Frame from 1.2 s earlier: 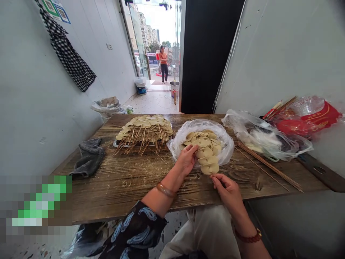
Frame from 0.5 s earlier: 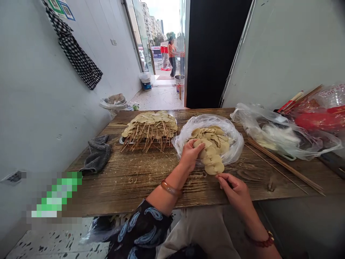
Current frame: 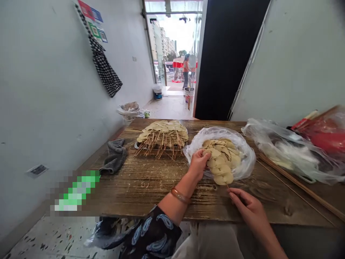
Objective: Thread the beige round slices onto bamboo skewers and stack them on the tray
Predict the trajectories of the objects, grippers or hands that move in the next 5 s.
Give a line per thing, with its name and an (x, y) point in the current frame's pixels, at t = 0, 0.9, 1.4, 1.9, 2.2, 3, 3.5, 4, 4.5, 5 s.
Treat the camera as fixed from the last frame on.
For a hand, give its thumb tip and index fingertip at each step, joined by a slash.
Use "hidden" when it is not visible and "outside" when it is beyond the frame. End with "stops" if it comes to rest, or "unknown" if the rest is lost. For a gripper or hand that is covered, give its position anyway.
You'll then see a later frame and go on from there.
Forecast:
bamboo skewer loaded with beige slices: (220, 168) (159, 123) (148, 133) (155, 124) stops
thin bamboo skewer: hidden hidden hidden hidden hidden hidden hidden (277, 166) (253, 175) (261, 175)
right hand: (230, 194)/(226, 191) (157, 129)/(161, 132) (149, 135)/(150, 137) (191, 158)/(189, 158) (265, 159)/(262, 160) (269, 168)/(270, 170) (270, 169)/(271, 170) (279, 167)/(277, 165) (254, 179)/(251, 180) (264, 179)/(258, 179)

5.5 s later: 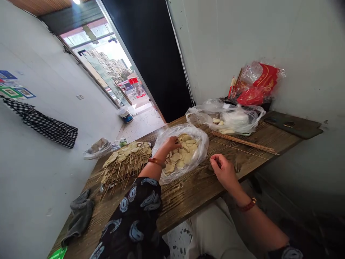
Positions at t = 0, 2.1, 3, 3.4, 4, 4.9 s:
beige round slice: hidden hidden hidden (185, 134) (173, 156) (176, 157)
left hand: (181, 147)/(179, 142) (187, 145)/(191, 142) (186, 140)/(183, 138) (185, 137)/(184, 136) (175, 158)/(176, 154) (178, 159)/(179, 158)

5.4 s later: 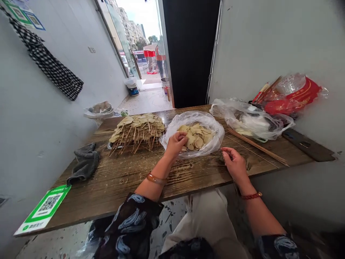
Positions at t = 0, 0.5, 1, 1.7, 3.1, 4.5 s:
thin bamboo skewer: (218, 147) (208, 151) (197, 155) stops
beige round slice: (184, 137) (189, 143) (190, 145) (192, 144) (193, 147) (196, 147)
left hand: (190, 138)/(187, 136) (190, 144)/(188, 142) (193, 146)/(192, 144) (193, 146)/(192, 144) (193, 146)/(193, 145) (195, 148)/(195, 147)

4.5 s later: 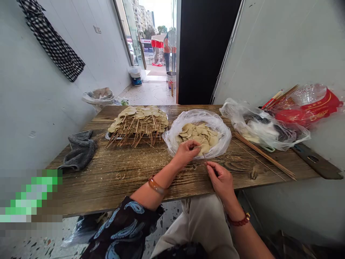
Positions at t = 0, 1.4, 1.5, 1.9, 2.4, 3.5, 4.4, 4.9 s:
thin bamboo skewer: (204, 157) (204, 160) (206, 159) (212, 157) (211, 158) (202, 163) stops
beige round slice: (203, 148) (203, 151) (206, 154) (211, 155) (210, 155) (202, 161) stops
left hand: (202, 149)/(201, 148) (206, 149)/(200, 156) (209, 153)/(203, 160) (192, 142)/(193, 143) (194, 145)/(193, 145) (191, 140)/(189, 136) (196, 143)/(195, 143) (193, 142)/(191, 139)

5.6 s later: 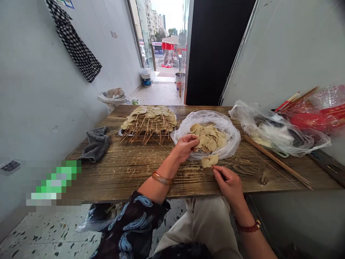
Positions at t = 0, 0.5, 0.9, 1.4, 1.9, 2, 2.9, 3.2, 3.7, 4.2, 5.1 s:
thin bamboo skewer: (211, 164) (211, 164) (212, 163) (215, 161) (211, 161) (211, 161) (212, 161) (213, 162) (228, 159) stops
beige round slice: (210, 161) (211, 160) (211, 159) (214, 158) (209, 155) (208, 155) (211, 158) (213, 158) (231, 156) stops
beige round slice: (198, 142) (203, 141) (205, 142) (212, 147) (208, 145) (208, 145) (212, 149) (213, 150) (231, 152) stops
left hand: (202, 141)/(199, 140) (205, 143)/(202, 142) (205, 146)/(204, 143) (211, 145)/(210, 145) (210, 144)/(210, 143) (211, 145)/(211, 145) (214, 149)/(213, 150) (216, 150)/(214, 151) (204, 138)/(202, 139) (211, 144)/(210, 143) (206, 146)/(208, 144)
right hand: (215, 171)/(210, 168) (215, 170)/(210, 168) (216, 169)/(211, 168) (218, 168)/(213, 168) (215, 168)/(211, 168) (216, 168)/(211, 169) (216, 167)/(213, 170) (217, 167)/(214, 170) (231, 164)/(225, 162) stops

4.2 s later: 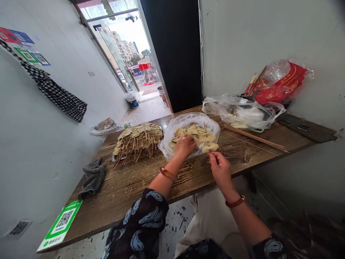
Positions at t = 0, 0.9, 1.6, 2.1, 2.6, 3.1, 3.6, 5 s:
thin bamboo skewer: (208, 152) (208, 152) (202, 156) (197, 163) stops
beige round slice: (210, 148) (209, 149) (202, 153) (197, 162) stops
beige round slice: (209, 145) (208, 145) (197, 145) (190, 155) stops
beige round slice: hidden (190, 144) (183, 140) (179, 141) (175, 140) (175, 139) (178, 141) (178, 142)
left hand: (194, 144)/(194, 143) (191, 147)/(193, 145) (181, 142)/(178, 140) (177, 143)/(175, 142) (174, 141)/(173, 141) (174, 141)/(173, 141) (178, 142)/(176, 142) (177, 142)/(177, 144)
right hand: (212, 155)/(208, 156) (211, 156)/(207, 156) (206, 160)/(203, 162) (202, 166)/(200, 170) stops

